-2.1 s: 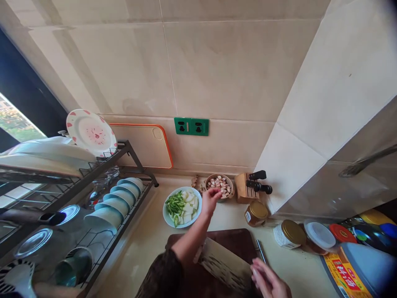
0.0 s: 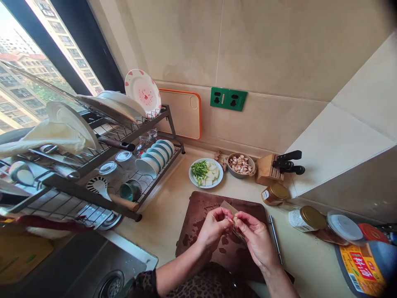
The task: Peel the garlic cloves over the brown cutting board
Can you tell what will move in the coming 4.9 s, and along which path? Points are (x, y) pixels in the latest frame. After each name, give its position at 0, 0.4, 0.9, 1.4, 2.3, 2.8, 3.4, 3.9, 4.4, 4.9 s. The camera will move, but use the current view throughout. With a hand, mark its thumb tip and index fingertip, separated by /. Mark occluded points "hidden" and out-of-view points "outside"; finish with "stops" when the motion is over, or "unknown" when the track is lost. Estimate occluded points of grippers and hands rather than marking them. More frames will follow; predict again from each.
small garlic clove: (234, 219) (248, 222) (246, 226) (235, 225) (209, 241) (215, 231) (216, 227) (212, 222) (213, 225) (211, 227)
left hand: (234, 224)/(231, 219) (244, 222)/(241, 227) (246, 225)/(244, 227) (239, 225)/(232, 223) (210, 243)/(204, 239) (213, 248)/(212, 243) (216, 228)/(212, 228) (214, 224)/(209, 222) (213, 227)/(208, 224) (214, 228)/(209, 226)
right hand: (238, 220)/(235, 215) (251, 222)/(250, 217) (250, 228)/(245, 226) (241, 227)/(234, 226) (212, 244)/(206, 238) (216, 231)/(216, 224) (221, 230)/(217, 225) (217, 227)/(214, 227) (218, 229)/(214, 229) (216, 231)/(212, 232)

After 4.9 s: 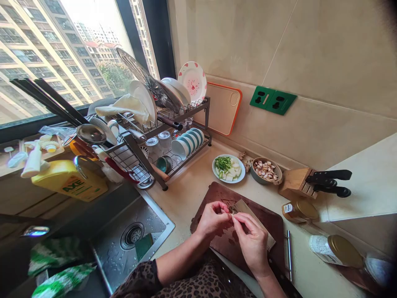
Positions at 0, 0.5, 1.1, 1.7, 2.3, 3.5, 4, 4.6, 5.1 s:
steel cleaver with black handle: (267, 236) (267, 236) (267, 236) (255, 230) (237, 231) (251, 224) (260, 229) (267, 216) (267, 216)
small garlic clove: (231, 214) (232, 218) (231, 214) hidden hidden hidden (228, 209) (241, 218) (237, 221)
left hand: (234, 215)/(228, 213) (233, 221)/(230, 217) (234, 213)/(229, 212) (223, 215)/(225, 216) (220, 218)/(222, 222) (218, 220)/(224, 218) (228, 209)/(224, 209) (242, 222)/(238, 223) (242, 226)/(237, 223)
right hand: (235, 219)/(232, 218) (234, 219)/(232, 224) (234, 214)/(231, 215) (264, 250)/(264, 234) (244, 254)/(240, 239) (257, 249)/(255, 235) (259, 249)/(263, 239) (242, 217)/(240, 216) (239, 221)/(236, 219)

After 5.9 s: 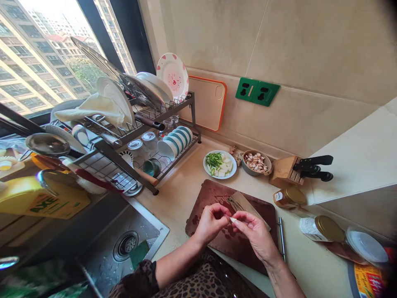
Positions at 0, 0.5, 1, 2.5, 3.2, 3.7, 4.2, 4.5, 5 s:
left hand: (229, 219)/(230, 218) (235, 219)/(230, 220) (237, 224)/(229, 220) (233, 222)/(224, 217) (229, 216)/(228, 215) (235, 217)/(227, 216) (233, 217)/(222, 214) stops
right hand: (234, 221)/(232, 218) (238, 218)/(236, 212) (233, 218)/(232, 219) (231, 218)/(229, 218) (236, 216)/(234, 212) (235, 216)/(233, 212) (231, 217)/(230, 215) (232, 216)/(229, 213) (232, 215)/(230, 210)

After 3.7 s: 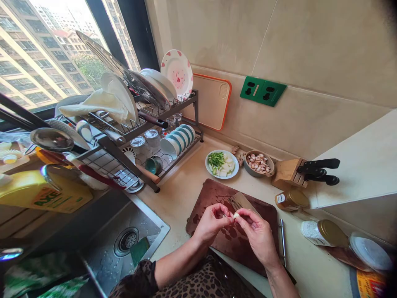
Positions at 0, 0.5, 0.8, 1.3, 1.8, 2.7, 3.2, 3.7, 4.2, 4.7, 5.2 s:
plump garlic clove: hidden hidden hidden hidden hidden hidden hidden (261, 156) (224, 207) (225, 217) (222, 216)
left hand: (237, 218)/(229, 217) (235, 218)/(224, 215) (233, 216)/(223, 214) (232, 218)/(224, 215) (229, 215)/(224, 212) (223, 212)/(219, 208) (210, 205)/(209, 207) (214, 200)/(212, 201) (223, 211)/(225, 221) (224, 222)/(220, 226) (221, 224)/(217, 226)
right hand: (237, 217)/(235, 213) (233, 219)/(232, 216) (234, 217)/(231, 214) (234, 216)/(232, 211) (241, 217)/(238, 212) (256, 186)/(251, 183) (259, 163)/(259, 163) (257, 157)/(256, 158) (226, 206)/(222, 206) (224, 214)/(219, 219) (222, 213)/(217, 217)

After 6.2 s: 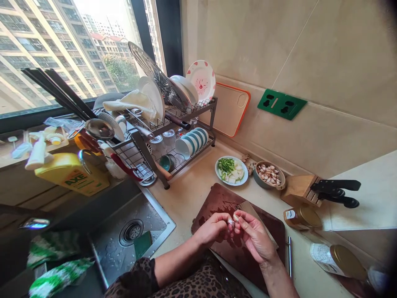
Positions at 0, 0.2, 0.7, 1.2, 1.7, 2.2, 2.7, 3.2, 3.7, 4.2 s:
plump garlic clove: (236, 217) (235, 217) (233, 219) (230, 217) (232, 216) (233, 218) (230, 215) (237, 213) (236, 219) (245, 212)
left hand: (229, 228)/(231, 228) (234, 217)/(234, 231) (234, 220)/(232, 232) (232, 217)/(230, 230) (234, 217)/(231, 229) (231, 220)/(230, 227) (232, 216)/(226, 226) (227, 225)/(223, 223) (236, 217)/(232, 221) (240, 225)/(234, 228)
right hand: (240, 218)/(236, 213) (239, 218)/(234, 214) (235, 219)/(229, 218) (232, 217)/(225, 214) (233, 220)/(228, 214) (232, 223)/(230, 217) (231, 217)/(230, 213) (241, 217)/(240, 211) (234, 224)/(239, 226) (248, 215)/(246, 208)

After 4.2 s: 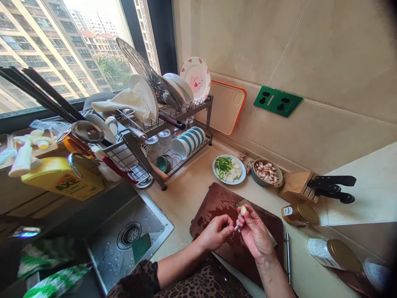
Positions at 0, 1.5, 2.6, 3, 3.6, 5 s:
plump garlic clove: (243, 211) (228, 216) (240, 212) (234, 215) (238, 214) (235, 223)
left hand: (238, 225)/(232, 228) (229, 217)/(227, 217) (235, 213)/(230, 217) (236, 214)/(231, 217) (234, 216)/(230, 215) (237, 227)/(232, 231)
right hand: (245, 214)/(244, 207) (233, 221)/(225, 214) (241, 214)/(238, 211) (237, 218)/(233, 217) (241, 214)/(240, 208) (236, 220)/(227, 216)

